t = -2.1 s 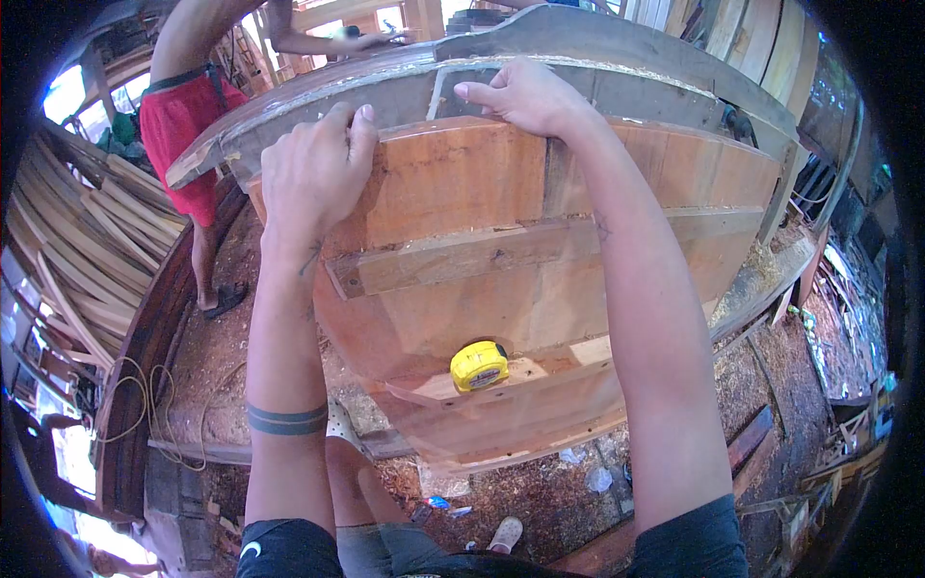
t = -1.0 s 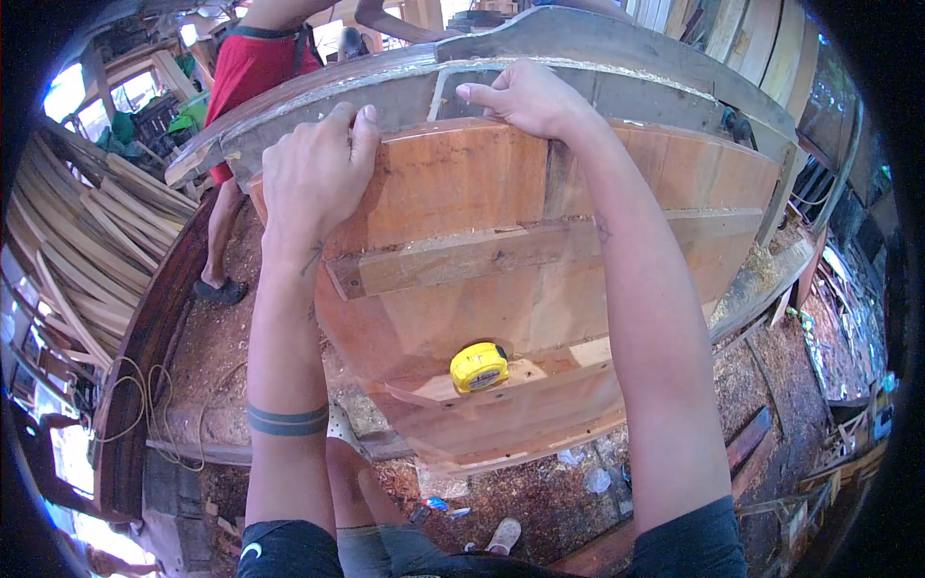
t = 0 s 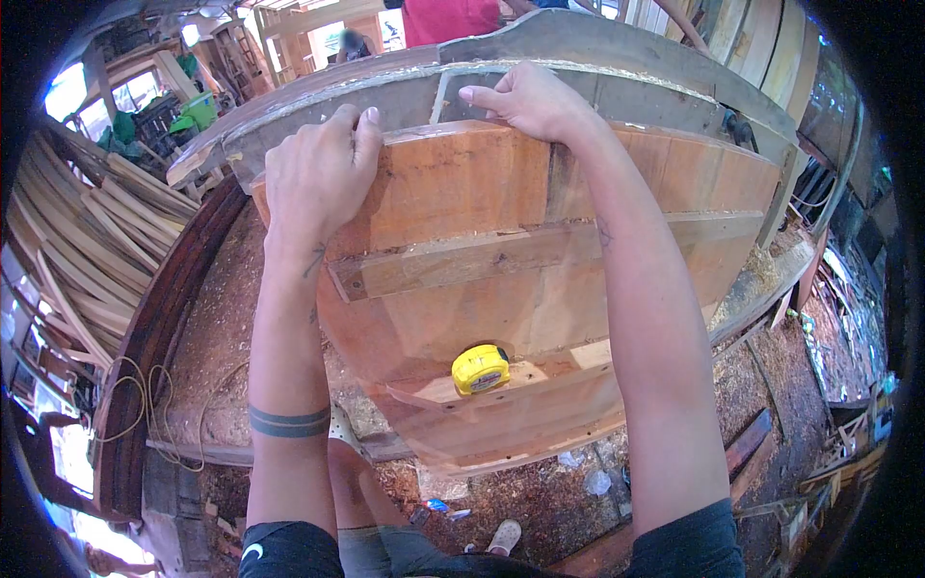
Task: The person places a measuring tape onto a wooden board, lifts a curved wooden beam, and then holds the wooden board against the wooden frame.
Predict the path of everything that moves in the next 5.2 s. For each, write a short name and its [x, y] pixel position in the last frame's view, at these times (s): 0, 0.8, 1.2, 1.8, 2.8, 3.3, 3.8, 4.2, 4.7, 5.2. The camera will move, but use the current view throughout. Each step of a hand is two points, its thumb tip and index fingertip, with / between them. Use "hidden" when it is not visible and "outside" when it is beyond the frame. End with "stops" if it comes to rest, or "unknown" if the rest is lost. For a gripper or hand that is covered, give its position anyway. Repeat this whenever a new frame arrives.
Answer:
wooden board with cross battens: [528, 289] [529, 289] [527, 288] [527, 289] [528, 290] [528, 290] [527, 290] [528, 290] [528, 289] [547, 310]
right hand: [458, 95]/[501, 117] [454, 97]/[501, 118] [454, 97]/[499, 118] [454, 96]/[501, 118] [454, 95]/[502, 119] [456, 96]/[501, 118] [457, 96]/[501, 118] [456, 97]/[500, 119] [458, 97]/[503, 121] [509, 49]/[526, 28]

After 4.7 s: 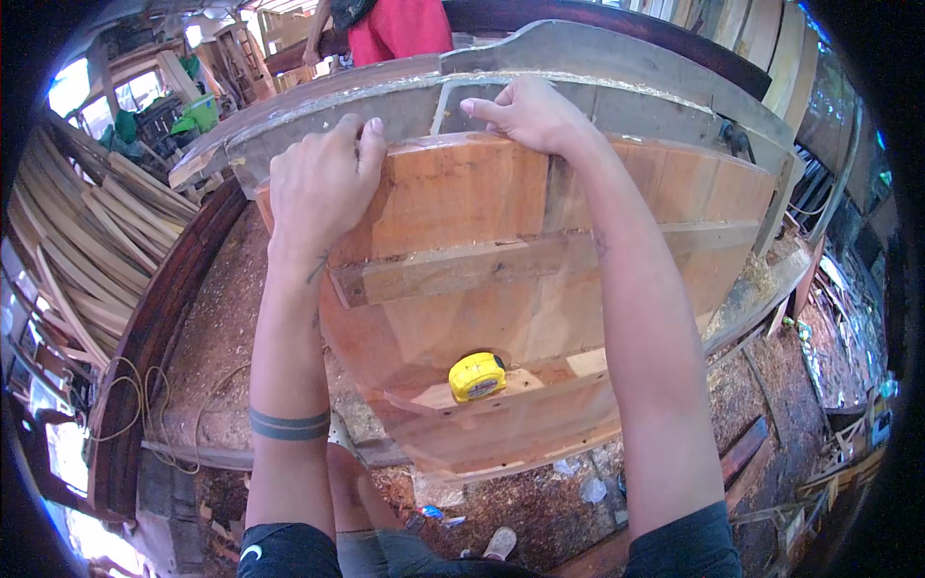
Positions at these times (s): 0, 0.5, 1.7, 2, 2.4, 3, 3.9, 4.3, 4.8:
wooden board with cross battens: [525, 298] [543, 318] [578, 354] [584, 351] [583, 344] [580, 343] [552, 344] [542, 334] [492, 328]
right hand: [460, 109]/[503, 132] [510, 63]/[527, 42] [600, 150]/[619, 132] [604, 149]/[621, 133] [605, 142]/[620, 131] [605, 144]/[620, 134] [588, 100]/[608, 132] [566, 99]/[582, 124] [565, 95]/[581, 124]

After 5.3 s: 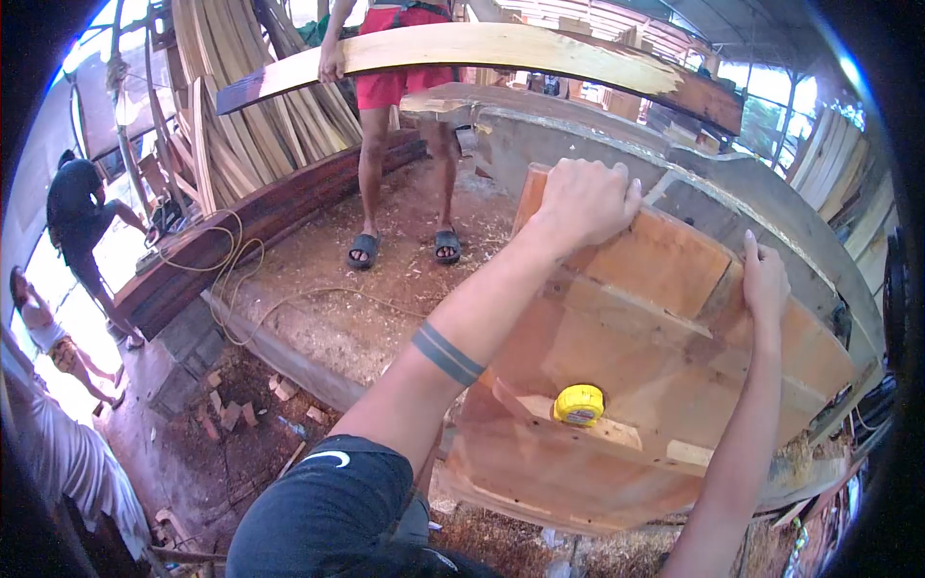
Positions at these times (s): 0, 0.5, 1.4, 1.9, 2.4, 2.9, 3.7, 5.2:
wooden board with cross battens: [632, 368] [639, 373] [635, 372] [642, 372] [649, 373] [654, 376] stops

